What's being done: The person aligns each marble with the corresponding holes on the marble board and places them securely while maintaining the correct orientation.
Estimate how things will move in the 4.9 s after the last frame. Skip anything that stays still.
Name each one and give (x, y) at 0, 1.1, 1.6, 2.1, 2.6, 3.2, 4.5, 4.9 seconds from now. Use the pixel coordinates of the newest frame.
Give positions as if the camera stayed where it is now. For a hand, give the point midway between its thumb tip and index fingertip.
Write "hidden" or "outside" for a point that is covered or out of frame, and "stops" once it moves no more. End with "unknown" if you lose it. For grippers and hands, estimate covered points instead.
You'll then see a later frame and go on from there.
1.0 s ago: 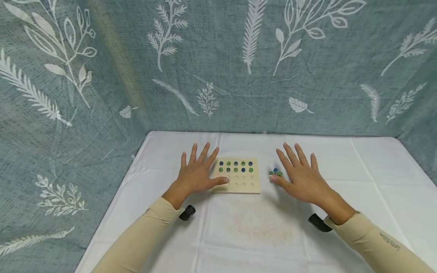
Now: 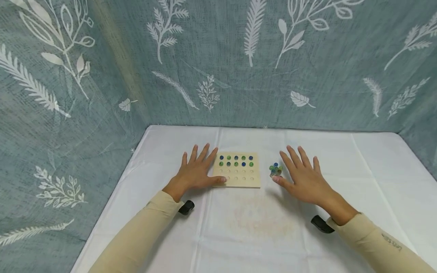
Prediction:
blue glass marble: hidden (281, 178) (281, 178) (281, 178) (281, 178) (280, 178) (276, 172) (273, 170)

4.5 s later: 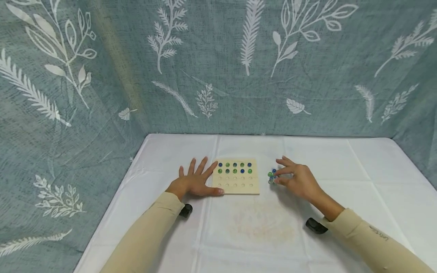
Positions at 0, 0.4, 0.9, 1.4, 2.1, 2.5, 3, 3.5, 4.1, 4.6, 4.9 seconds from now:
blue glass marble: (274, 177) (271, 175) (263, 174) (258, 174) (251, 174) (248, 174) (244, 174) (241, 174) (237, 172) (231, 173) (226, 174)
right hand: (265, 177) (261, 176) (254, 175) (248, 174) (242, 174) (238, 174) (234, 174) (231, 174) (227, 171) (221, 173) (217, 174)

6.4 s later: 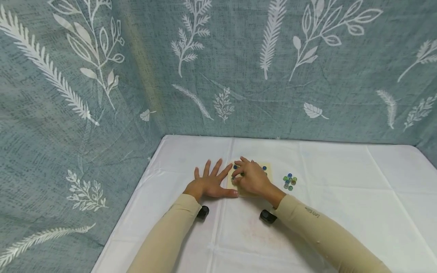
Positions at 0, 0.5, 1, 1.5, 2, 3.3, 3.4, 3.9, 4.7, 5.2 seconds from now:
right hand: (223, 178) (224, 179) (224, 179) (225, 180) (231, 173) (269, 172) (271, 172) (283, 176) (287, 176) (281, 171)

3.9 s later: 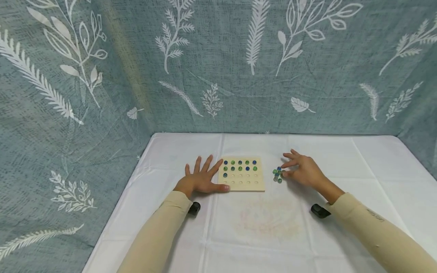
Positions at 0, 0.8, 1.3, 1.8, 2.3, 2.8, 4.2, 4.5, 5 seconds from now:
blue glass marble: (279, 168) (279, 168) (279, 168) (278, 167) (278, 167) (277, 163) (269, 161) (266, 160) (263, 162)
right hand: (272, 170) (276, 170) (270, 165) (269, 166) (268, 167) (268, 164) (260, 163) (258, 162) (254, 164)

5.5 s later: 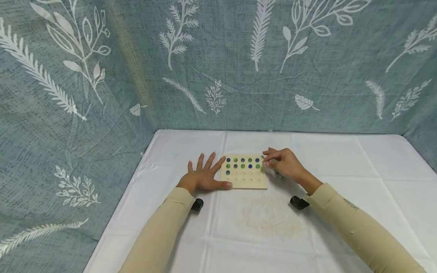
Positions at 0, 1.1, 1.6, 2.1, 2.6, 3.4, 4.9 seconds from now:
blue glass marble: (263, 161) (259, 165) (258, 166) (259, 166) (259, 169) stops
right hand: (254, 162) (248, 164) (248, 166) (249, 167) stops

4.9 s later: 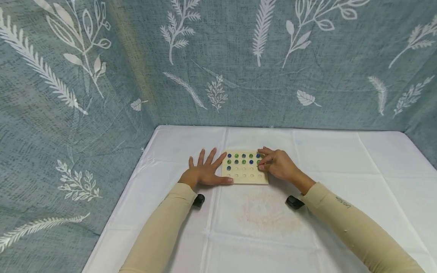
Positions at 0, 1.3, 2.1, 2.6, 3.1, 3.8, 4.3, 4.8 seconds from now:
right hand: (249, 166) (254, 164) (265, 162) (268, 163) (274, 164) (272, 166) (273, 155) (267, 166)

